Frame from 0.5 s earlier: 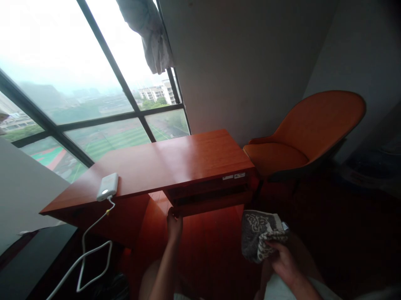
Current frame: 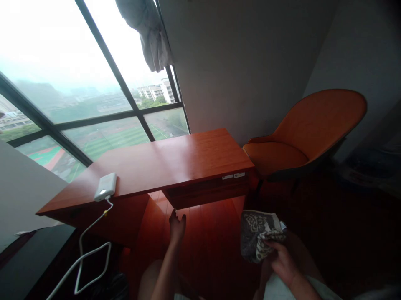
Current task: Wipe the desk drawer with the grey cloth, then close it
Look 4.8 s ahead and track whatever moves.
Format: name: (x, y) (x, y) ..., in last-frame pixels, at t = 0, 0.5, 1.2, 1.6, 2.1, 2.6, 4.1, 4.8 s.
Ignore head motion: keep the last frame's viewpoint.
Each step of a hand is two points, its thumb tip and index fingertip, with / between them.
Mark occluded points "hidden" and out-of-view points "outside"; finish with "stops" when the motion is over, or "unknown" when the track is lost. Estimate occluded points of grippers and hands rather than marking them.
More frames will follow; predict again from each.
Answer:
grey patterned cloth: (261, 234) (251, 237) (229, 260) (236, 251) (232, 254) (219, 217) (207, 161) (202, 163)
left hand: (183, 214)/(177, 209) (222, 242)/(224, 236) (211, 245)/(228, 245) (219, 255)/(222, 250) (216, 251)/(223, 254) (215, 216)/(212, 203) (195, 167)/(195, 159) (221, 162)/(216, 154)
right hand: (264, 240)/(264, 232) (251, 257)/(249, 243) (242, 244)/(239, 242) unknown

